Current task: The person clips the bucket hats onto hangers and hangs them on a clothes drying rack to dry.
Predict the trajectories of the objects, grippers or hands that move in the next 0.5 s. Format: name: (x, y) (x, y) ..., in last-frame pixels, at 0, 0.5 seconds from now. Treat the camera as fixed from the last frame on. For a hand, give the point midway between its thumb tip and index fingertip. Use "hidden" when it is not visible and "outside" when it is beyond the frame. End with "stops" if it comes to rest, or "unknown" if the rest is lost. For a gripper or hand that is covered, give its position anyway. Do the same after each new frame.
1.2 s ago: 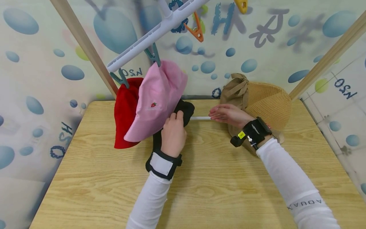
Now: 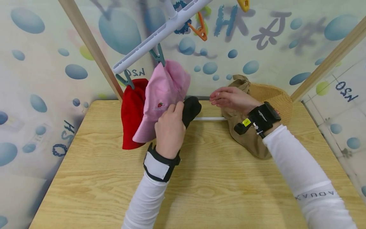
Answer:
right hand: (211, 95) (208, 56)

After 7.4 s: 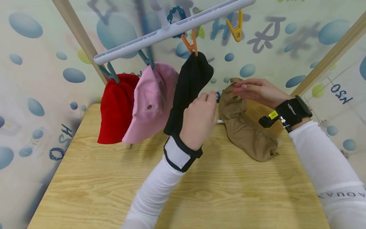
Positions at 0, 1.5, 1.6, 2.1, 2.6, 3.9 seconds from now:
straw hat with brown fabric brim: (250, 121) (250, 121) (250, 121) (254, 118) (250, 119) (266, 112)
left hand: (211, 101) (220, 141) (219, 142) (215, 143) (214, 143) (219, 134)
right hand: (237, 86) (289, 107) (287, 107) (278, 106) (271, 101) (272, 84)

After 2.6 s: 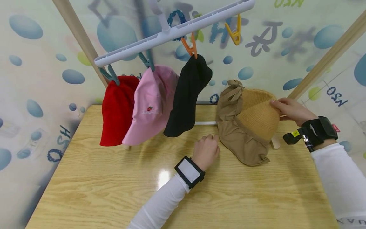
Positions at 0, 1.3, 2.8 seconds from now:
straw hat with brown fabric brim: (248, 121) (265, 114) (259, 105)
left hand: (213, 144) (218, 136) (220, 36)
right hand: (269, 102) (270, 86) (258, 74)

